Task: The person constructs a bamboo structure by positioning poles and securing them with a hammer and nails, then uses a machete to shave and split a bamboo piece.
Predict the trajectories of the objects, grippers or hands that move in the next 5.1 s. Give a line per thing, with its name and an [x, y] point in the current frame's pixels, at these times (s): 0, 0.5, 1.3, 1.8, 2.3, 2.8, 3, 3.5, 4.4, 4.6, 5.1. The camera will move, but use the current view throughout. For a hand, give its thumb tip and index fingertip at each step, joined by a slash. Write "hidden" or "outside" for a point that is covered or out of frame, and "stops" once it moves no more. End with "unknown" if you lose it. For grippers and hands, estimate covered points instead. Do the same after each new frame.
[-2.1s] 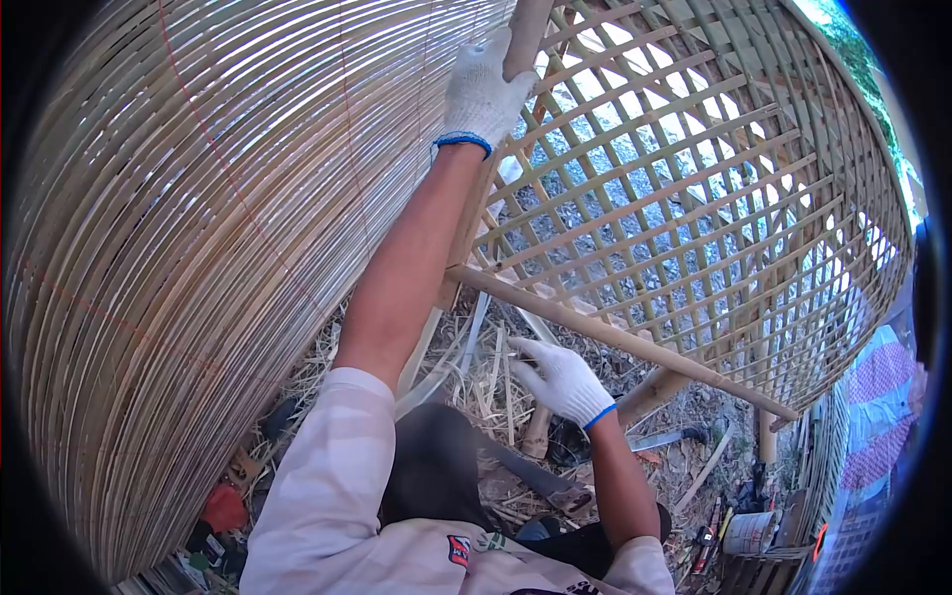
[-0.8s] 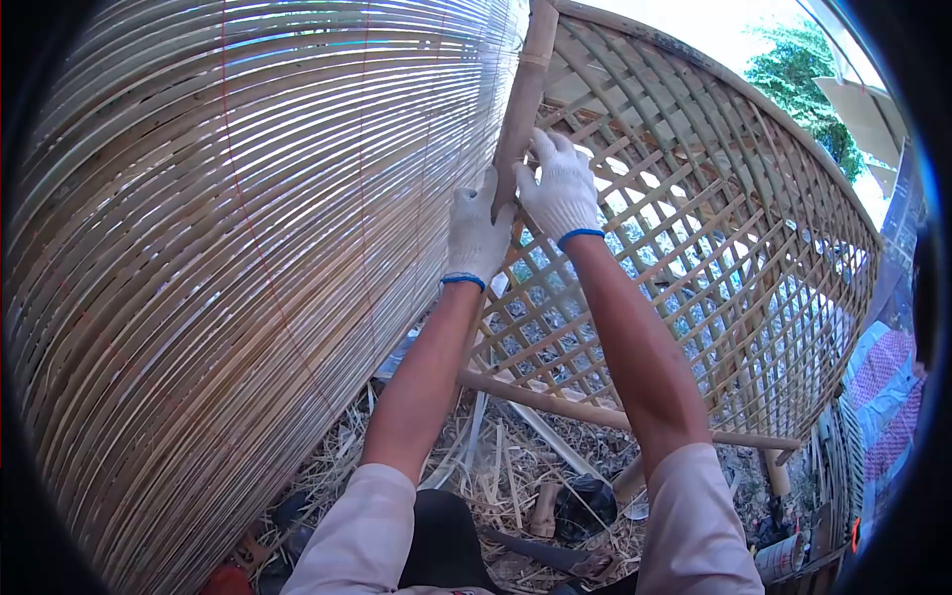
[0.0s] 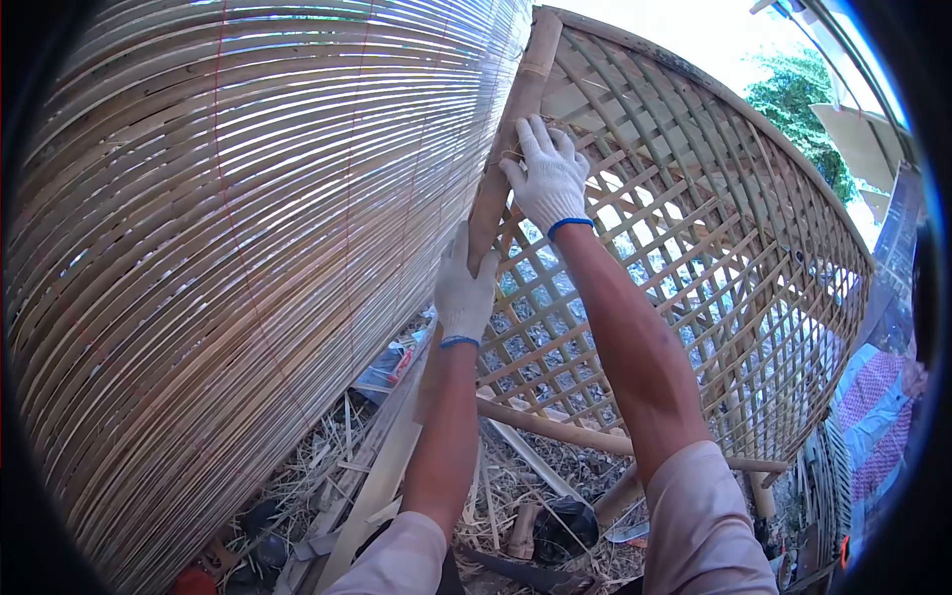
bamboo slat with a pointed end: [509, 141] [506, 132] [496, 183] [489, 205] [500, 168] [508, 145] [503, 156] [489, 205] [479, 236] stops
left hand: [495, 254]/[461, 223] [490, 253]/[463, 221] [473, 254]/[463, 224] [488, 275]/[462, 226] [485, 278]/[461, 230] [473, 261]/[462, 230] [466, 261]/[461, 231] [460, 264]/[455, 244] [463, 272]/[463, 273] stops
right hand: [508, 161]/[525, 119] [508, 163]/[529, 121] [508, 159]/[528, 123] [511, 160]/[533, 120] [508, 161]/[529, 122] [507, 162]/[530, 120] [508, 164]/[530, 118] [508, 162]/[527, 118] [583, 502]/[585, 478] [590, 509]/[592, 484] [589, 517]/[585, 494]

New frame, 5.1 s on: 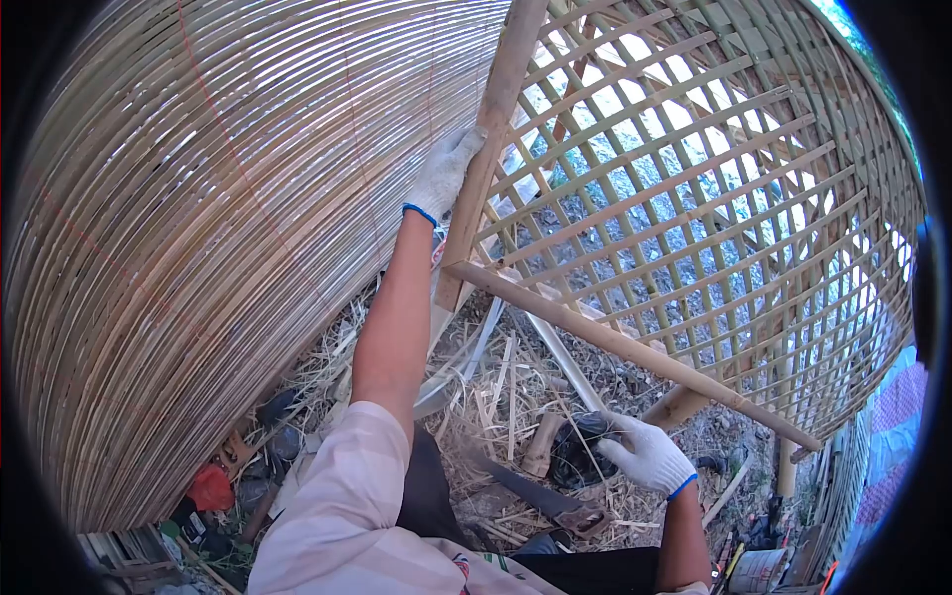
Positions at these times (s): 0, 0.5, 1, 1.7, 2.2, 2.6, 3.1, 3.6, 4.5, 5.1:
bamboo slat with a pointed end: [500, 92] [502, 90] [520, 35] [520, 35] [517, 37] [514, 46] [515, 44] [513, 43] [508, 61] [513, 44]
left hand: [482, 129]/[488, 137] [481, 129]/[488, 139] [479, 131]/[485, 135] [481, 131]/[486, 134] [482, 130]/[487, 134] [482, 128]/[488, 136] [500, 138]/[470, 100] [504, 137]/[471, 102] [502, 135]/[472, 93] [510, 136]/[474, 92]
right hand: [603, 446]/[607, 415] [600, 446]/[603, 415] [592, 441]/[597, 408] stops

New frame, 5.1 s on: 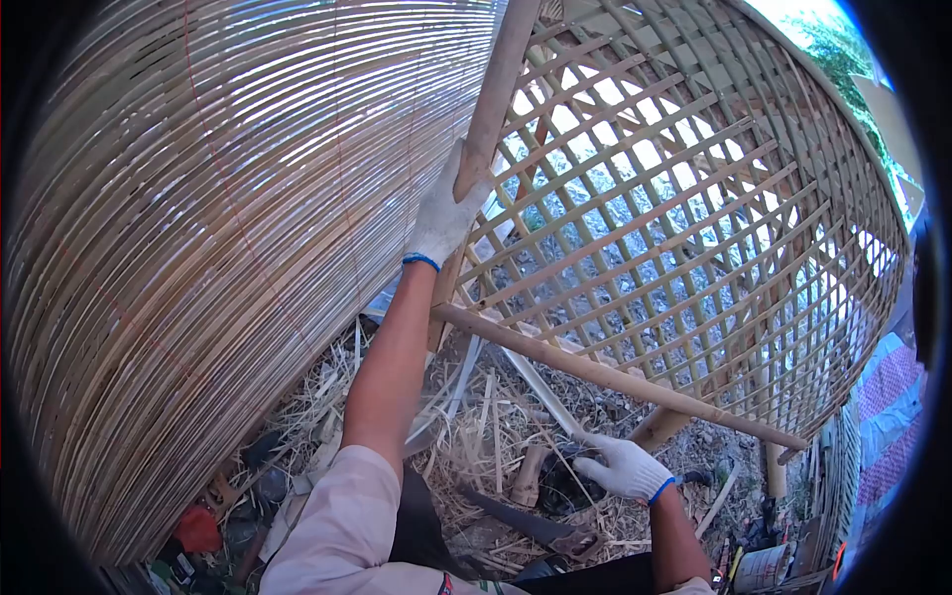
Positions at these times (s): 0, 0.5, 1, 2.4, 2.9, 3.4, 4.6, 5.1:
bamboo slat with a pointed end: [495, 92] [494, 88] [425, 174] [782, 463] [646, 524] [651, 476] [637, 467] [637, 467]
pale flat bamboo strip: [540, 390] [540, 390] [540, 390] [540, 390] [540, 390] [540, 390] [538, 393] [589, 459]
left hand: [491, 183]/[457, 139] [491, 184]/[459, 142] [462, 96]/[443, 86] [707, 465]/[731, 436] [595, 496]/[603, 481] [516, 486]/[514, 467] [547, 526]/[551, 502] [495, 587]/[482, 569]
right hand: [579, 465]/[580, 433] [582, 463]/[584, 433] [670, 471]/[674, 452] [806, 462]/[802, 450] [688, 525]/[679, 521] [692, 478]/[686, 473] [583, 437]/[581, 437] [615, 521]/[615, 495]

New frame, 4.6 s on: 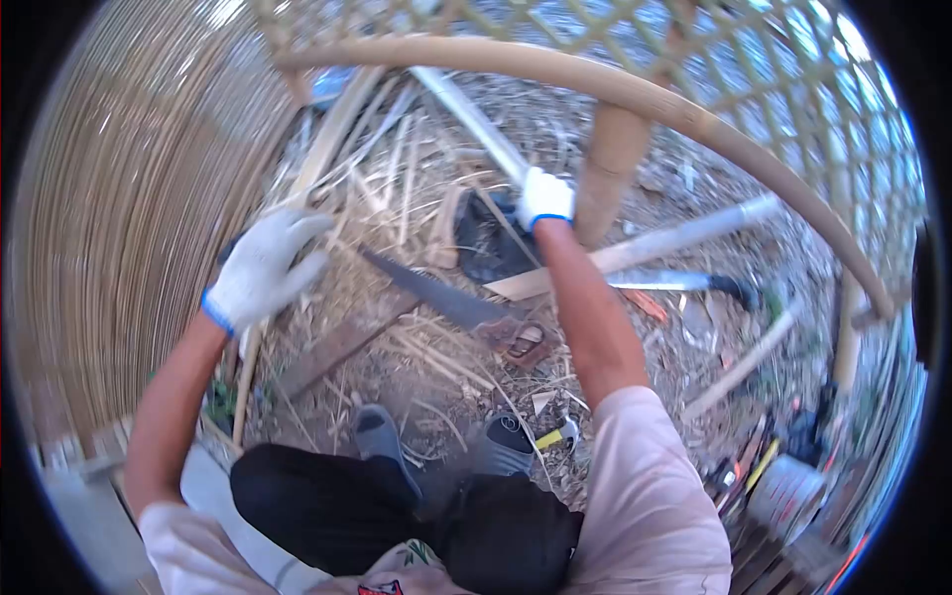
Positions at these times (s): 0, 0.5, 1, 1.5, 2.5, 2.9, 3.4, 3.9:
pale flat bamboo strip: [479, 131] [499, 201] [564, 313] [613, 377] [657, 386] stops
long wide half-split bamboo pole: [324, 149] [324, 149] [324, 149] [297, 201] [281, 268] [281, 296] [279, 295] [284, 247]
left hand: [316, 264]/[326, 229] [339, 364]/[344, 340] [298, 343]/[289, 322] [272, 324]/[246, 306] [242, 419]/[268, 418] [263, 481]/[280, 486] [260, 477]/[258, 483] [283, 332]/[261, 317]
right hand: [531, 180]/[533, 182] [521, 303]/[549, 265] [548, 469]/[579, 440] [584, 494]/[622, 476] [565, 409]/[605, 386] [516, 368]/[541, 336] [521, 376]/[546, 347] [536, 388]/[563, 365]

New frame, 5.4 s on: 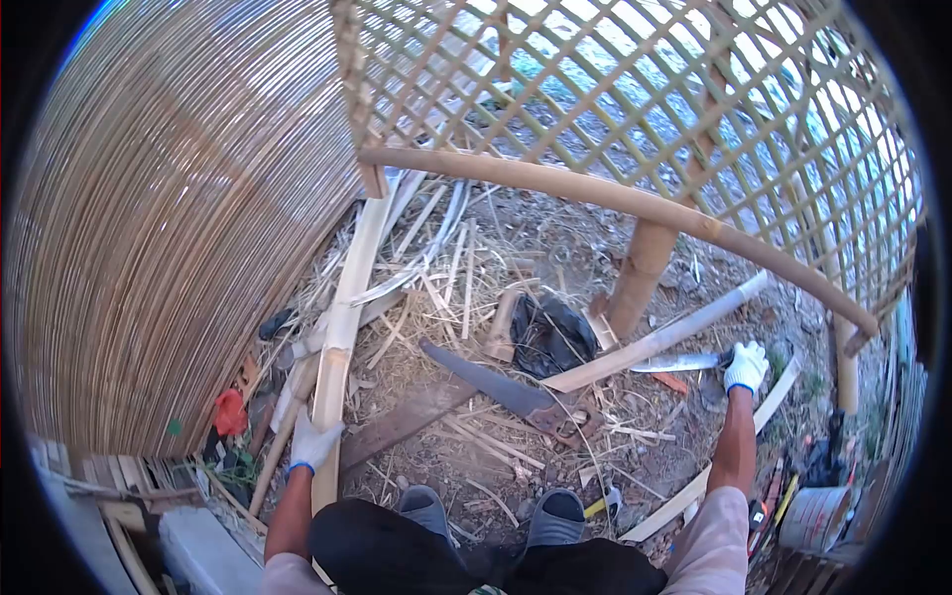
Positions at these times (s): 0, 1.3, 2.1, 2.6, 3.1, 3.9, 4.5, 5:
long wide half-split bamboo pole: [339, 342] [339, 230] [227, 130] [132, 135] [112, 236] hidden hidden hidden
machete with a black handle: [696, 361] [738, 476] hidden hidden hidden hidden hidden hidden
left hand: [339, 426]/[303, 405] [226, 354]/[221, 343] [76, 292]/[87, 286] unknown
right hand: [735, 358]/[737, 354] [735, 561]/[762, 536] unknown

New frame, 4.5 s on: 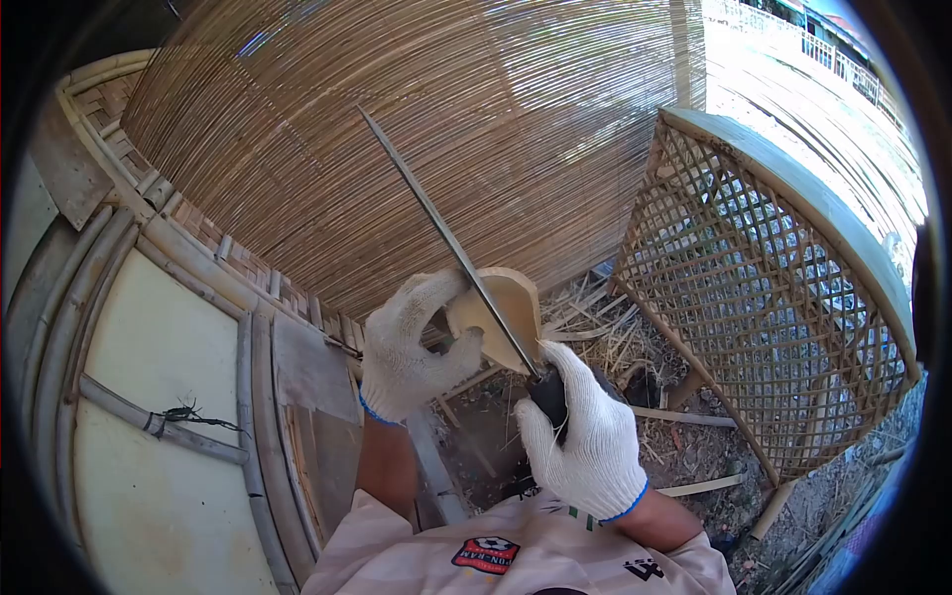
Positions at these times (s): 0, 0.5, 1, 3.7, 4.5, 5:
long wide half-split bamboo pole: [495, 317] [507, 322] [503, 307] [542, 265] [525, 249] [550, 221]
machete with a black handle: [470, 271] [476, 271] [474, 267] hidden [536, 259] [552, 215]

